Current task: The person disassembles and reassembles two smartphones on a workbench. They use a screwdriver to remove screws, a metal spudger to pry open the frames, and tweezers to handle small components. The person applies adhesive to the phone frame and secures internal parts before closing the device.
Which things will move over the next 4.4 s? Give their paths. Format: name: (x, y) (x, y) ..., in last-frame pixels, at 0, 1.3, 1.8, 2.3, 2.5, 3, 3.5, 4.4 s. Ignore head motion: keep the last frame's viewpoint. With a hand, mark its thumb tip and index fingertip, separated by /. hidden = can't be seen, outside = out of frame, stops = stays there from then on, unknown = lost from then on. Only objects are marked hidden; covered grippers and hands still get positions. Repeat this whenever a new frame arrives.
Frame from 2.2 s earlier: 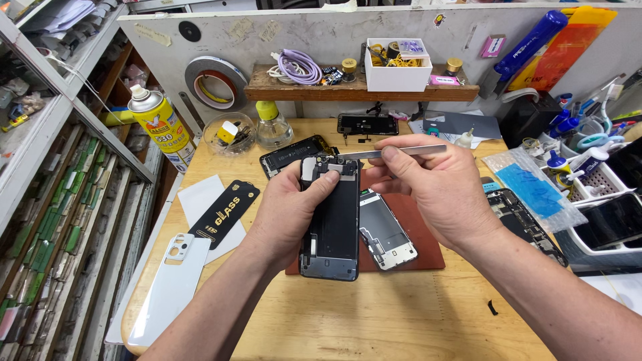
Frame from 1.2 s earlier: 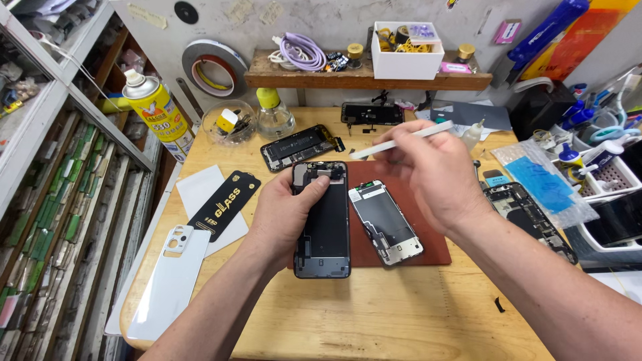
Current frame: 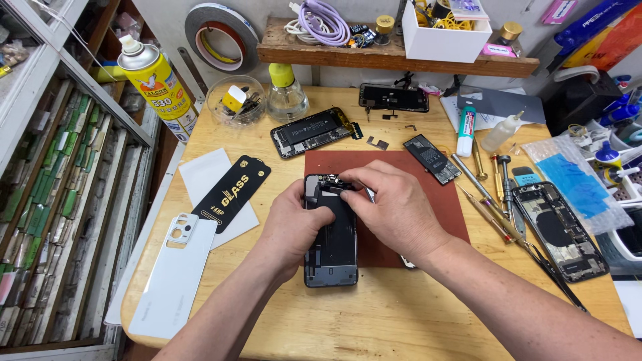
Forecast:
phone screen assembly with black backing: (331, 233) (298, 234) (268, 246) (279, 244) (286, 245) (276, 218) stops
flat metal spudger: (369, 194) (383, 193) (393, 197) (466, 167) (473, 159) (417, 152) (419, 132) hidden
black earpiece speaker flex cable: (335, 183) (349, 179) (360, 185) (418, 163) (424, 166) (389, 179) (379, 152) (369, 175)
left hand: (331, 215)/(331, 190) (296, 216)/(278, 175) (269, 221)/(244, 184) (276, 225)/(249, 187) (282, 209)/(263, 183) (358, 173)/(359, 166) (344, 167)/(345, 162) (347, 162)/(361, 178)
right hand: (345, 195)/(343, 176) (361, 185)/(363, 176) (375, 191)/(376, 185) (431, 177)/(439, 171) (437, 179)/(443, 171) (407, 183)/(407, 176) (394, 158)/(395, 152) (388, 186)/(387, 175)

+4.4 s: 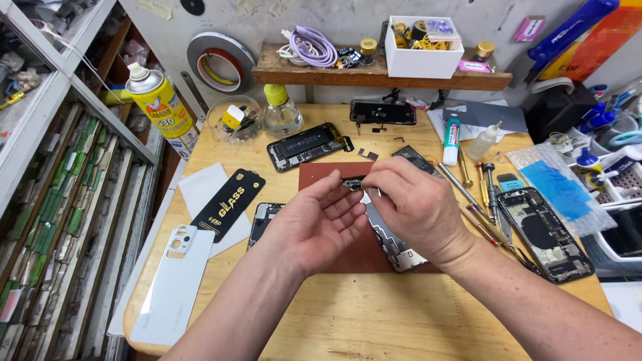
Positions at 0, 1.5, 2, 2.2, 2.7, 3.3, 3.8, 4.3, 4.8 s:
black earpiece speaker flex cable: (354, 183) (332, 198) (332, 205) (329, 200) (338, 198) (422, 179) (451, 175) (443, 178) (439, 171)
crumpled white cleaning cloth: hidden hidden hidden hidden hidden hidden hidden (585, 132) (608, 112)
left hand: (335, 172)/(349, 188) (311, 195)/(318, 201) (313, 202)/(318, 208) (311, 199)/(316, 204) (317, 196)/(323, 199) (400, 173)/(405, 181) (433, 169)/(440, 178) (426, 172)/(432, 181) (423, 163)/(430, 173)
right hand: (372, 193)/(369, 183) (462, 233)/(464, 225) (459, 229)/(459, 225) (460, 230)/(461, 227) (458, 229)/(458, 229) (496, 192)/(498, 181) (538, 166)/(550, 160) (546, 150)/(562, 147) (622, 105)/(614, 106)

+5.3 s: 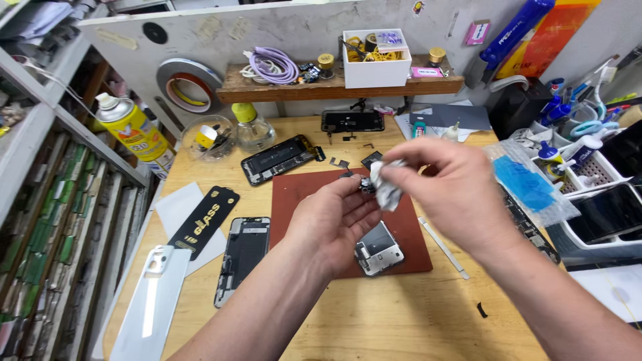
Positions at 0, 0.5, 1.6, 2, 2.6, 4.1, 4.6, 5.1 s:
black earpiece speaker flex cable: (366, 185) (357, 198) (356, 204) (359, 201) (359, 199) (317, 197) (329, 204) (346, 195)
crumpled white cleaning cloth: (386, 186) (377, 196) (379, 197) (398, 180) (392, 190) (459, 156) stops
left hand: (354, 177)/(365, 181) (347, 190)/(358, 194) (345, 196)/(356, 201) (339, 194)/(348, 199) (340, 195)/(348, 202) (300, 194)/(304, 200) (315, 202)/(319, 209) (338, 197)/(339, 193)
right hand: (391, 173)/(388, 163) (375, 181)/(372, 178) (368, 175)/(364, 176) (389, 161)/(384, 154) (378, 181)/(374, 174) (503, 127)/(504, 131) (390, 180)/(386, 176) (357, 195)/(351, 188)

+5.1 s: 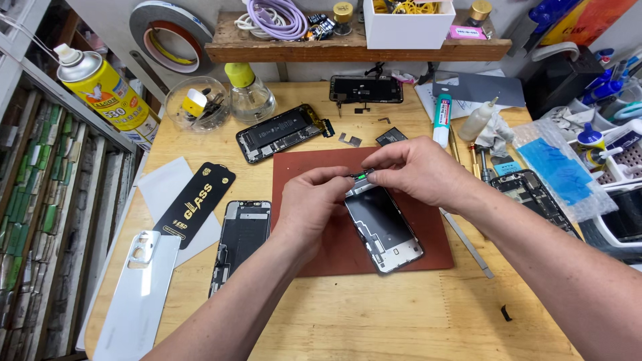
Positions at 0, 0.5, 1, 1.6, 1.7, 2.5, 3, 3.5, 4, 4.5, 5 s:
phone screen assembly with silver plate and green tab: (383, 226) (383, 226) (383, 226) (383, 226) (383, 226) (383, 226) (362, 236) (363, 245) stops
black earpiece speaker flex cable: (359, 175) (361, 185) (361, 185) (362, 184) (361, 184) (367, 180) (351, 192) stops
left hand: (351, 179)/(351, 173) (365, 197)/(345, 173) (328, 183)/(329, 178) (341, 181)/(342, 176) (340, 180)/(343, 175) (355, 170)/(343, 167) (324, 198)/(311, 188) (368, 228)/(353, 194) (364, 228)/(349, 201) (360, 230)/(348, 198) (356, 228)/(343, 201)
right hand: (372, 177)/(365, 167) (375, 187)/(369, 174) (373, 188)/(368, 174) (376, 183)/(372, 173) (375, 185)/(371, 172) (387, 188)/(381, 166) (379, 214)/(383, 194) (378, 209)/(375, 185) (376, 211)/(365, 190) (373, 215)/(360, 198) (373, 216)/(360, 200)

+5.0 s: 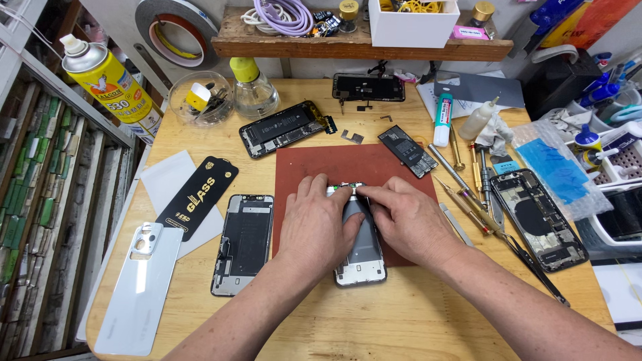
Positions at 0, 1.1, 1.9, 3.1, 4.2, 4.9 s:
gold precision screwdriver with red cap: (465, 209) hidden (464, 172) (380, 158) (306, 117) (358, 111)
left hand: (357, 220)/(345, 193) (361, 215)/(342, 198) (361, 208)/(342, 193) (332, 168)/(336, 174) (309, 193)/(299, 182) (327, 152)/(310, 152)
right hand: (374, 209)/(360, 193) (424, 176)/(423, 165) (460, 163)/(459, 168) (386, 151)/(369, 156) (306, 130)/(324, 83) (355, 110)/(378, 78)

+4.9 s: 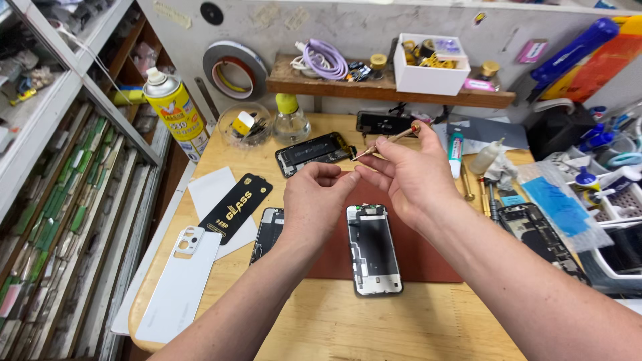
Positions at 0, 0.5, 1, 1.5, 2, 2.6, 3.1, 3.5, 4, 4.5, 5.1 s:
gold precision screwdriver with red cap: (387, 141) (421, 149) (426, 152) (434, 149) (439, 145) (443, 143) (443, 143) (441, 143) (441, 146) (417, 156) (382, 171)
left hand: (355, 174)/(339, 174) (385, 183)/(372, 186) (391, 181)/(387, 185) (392, 182)/(387, 187) (392, 182)/(386, 188) (395, 181)/(388, 187) (396, 182)/(389, 187) (395, 182)/(386, 189) (395, 186)/(385, 191) (392, 257)/(367, 205) (389, 258)/(360, 220)
right hand: (381, 142)/(400, 118) (419, 151)/(453, 119) (427, 151)/(466, 117) (430, 150)/(473, 112) (429, 151)/(480, 99) (432, 146)/(485, 98) (431, 149)/(482, 99) (432, 150)/(482, 100) (431, 150)/(481, 104) (405, 164)/(441, 118) (376, 177)/(395, 139)

